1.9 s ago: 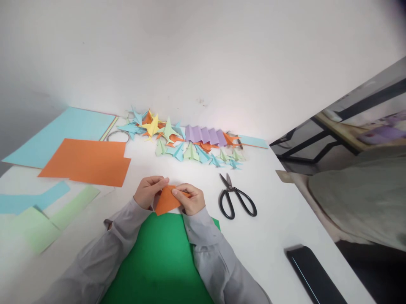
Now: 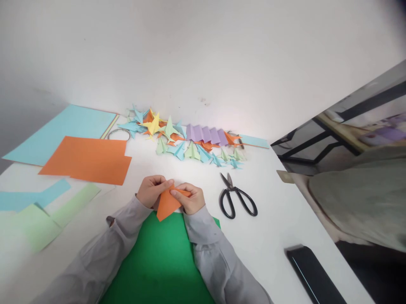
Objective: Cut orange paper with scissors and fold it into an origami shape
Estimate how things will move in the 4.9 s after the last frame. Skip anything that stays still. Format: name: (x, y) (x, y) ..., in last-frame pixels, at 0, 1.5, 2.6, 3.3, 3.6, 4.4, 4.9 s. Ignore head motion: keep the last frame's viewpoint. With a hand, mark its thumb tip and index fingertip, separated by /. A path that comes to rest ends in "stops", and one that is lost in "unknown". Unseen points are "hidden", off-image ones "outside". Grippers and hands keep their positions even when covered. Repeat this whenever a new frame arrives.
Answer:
right hand: (171, 191)/(174, 193) (173, 189)/(176, 193) (170, 193)/(173, 200) (170, 192)/(171, 196) (170, 189)/(176, 199) (171, 192)/(174, 198) (172, 192)/(178, 200)

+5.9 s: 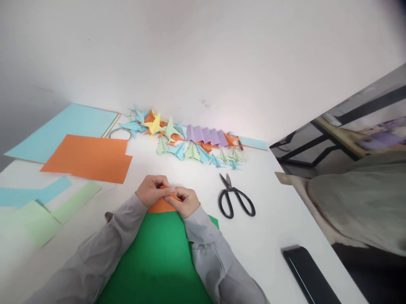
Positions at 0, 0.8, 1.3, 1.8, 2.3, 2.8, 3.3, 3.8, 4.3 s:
folded orange paper: (164, 204) (181, 193) (178, 176) (179, 176) (178, 176) (179, 179) (181, 179) (181, 181) (185, 183)
left hand: (177, 193)/(170, 193) (177, 190)/(174, 186) (174, 180)/(169, 180) (177, 182)/(172, 187) (176, 183)/(169, 188) (176, 185)/(172, 188) (176, 184)/(172, 187) stops
right hand: (164, 197)/(175, 204) (184, 180)/(186, 184) (178, 183)/(179, 183) (177, 185)/(181, 184) (178, 184)/(181, 183) (175, 187)/(177, 183) (177, 187)/(178, 185) (176, 187)/(177, 186) (176, 187)/(177, 181)

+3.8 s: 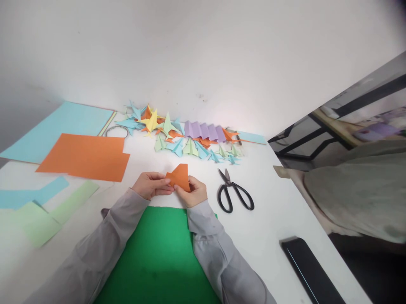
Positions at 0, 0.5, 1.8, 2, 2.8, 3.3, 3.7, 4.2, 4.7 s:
folded orange paper: (180, 177) (183, 179) (183, 180) (182, 179) (177, 174) (175, 171) (173, 168) stops
right hand: (174, 184)/(176, 183) (175, 184)/(176, 178) (175, 184)/(175, 179) (174, 184)/(176, 181) (175, 181)/(179, 173) (178, 178)/(180, 172) (180, 176)/(179, 180) (179, 176)/(177, 179) (177, 177)/(175, 181)

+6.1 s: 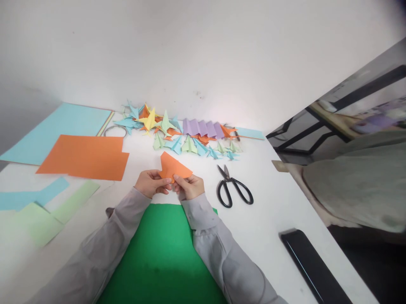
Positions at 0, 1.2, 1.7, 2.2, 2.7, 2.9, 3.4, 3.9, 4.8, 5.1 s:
folded orange paper: (173, 167) (178, 168) (176, 168) (178, 169) (179, 170) (180, 171) (184, 171) stops
left hand: (176, 181)/(169, 178) (175, 181)/(166, 184) (176, 180)/(173, 185) (178, 183)/(174, 192) (181, 184)/(174, 192) (182, 186)/(176, 192) (186, 187)/(183, 196) (183, 185)/(178, 192) (183, 185)/(177, 191) (184, 187)/(181, 193)
right hand: (174, 174)/(175, 182) (177, 173)/(178, 181) (175, 174)/(177, 183) (177, 173)/(177, 191) (174, 175)/(175, 188) (175, 175)/(177, 191) (184, 171)/(186, 191) (181, 174)/(181, 196) (179, 175)/(184, 196) (184, 171)/(180, 189)

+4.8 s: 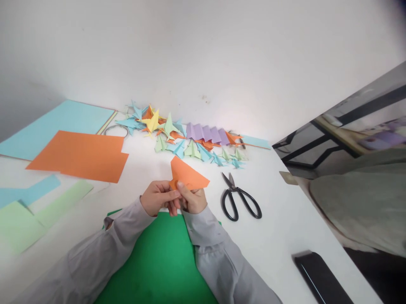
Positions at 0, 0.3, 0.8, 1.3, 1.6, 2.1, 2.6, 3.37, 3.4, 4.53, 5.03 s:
left hand: (186, 192)/(178, 198) (187, 194)/(182, 201) (185, 190)/(179, 198) (186, 194)/(181, 199) (186, 197)/(180, 201) (190, 203)/(185, 202) (186, 198)/(180, 198) (182, 203)/(179, 203) (182, 202)/(179, 204) (171, 191)/(181, 188) (170, 180)/(176, 176)
right hand: (182, 180)/(185, 205) (187, 176)/(182, 196) (181, 180)/(185, 203) unknown

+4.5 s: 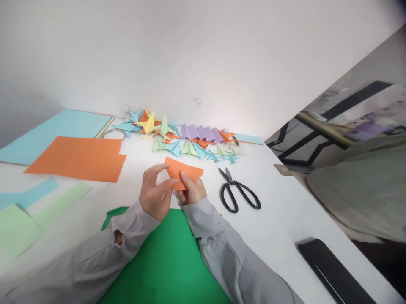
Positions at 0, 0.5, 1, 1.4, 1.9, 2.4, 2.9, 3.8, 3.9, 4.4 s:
folded orange paper: (181, 173) (176, 169) (169, 182) (169, 194) (170, 200) (170, 200) (170, 198) (171, 187) stops
left hand: (169, 185)/(179, 180) (167, 174)/(173, 170) (167, 173)/(168, 168) (172, 185)/(170, 182) (171, 187)/(167, 190) (172, 188)/(168, 190) (172, 187)/(169, 187) (175, 197)/(172, 185) stops
right hand: (181, 169)/(180, 191) (199, 164)/(177, 175) (196, 162)/(185, 171) (173, 182)/(174, 183) (169, 185)/(174, 188) (169, 183)/(174, 187) (171, 181)/(176, 185) (173, 179)/(176, 179) (174, 178)/(177, 179) (170, 183)/(177, 184)

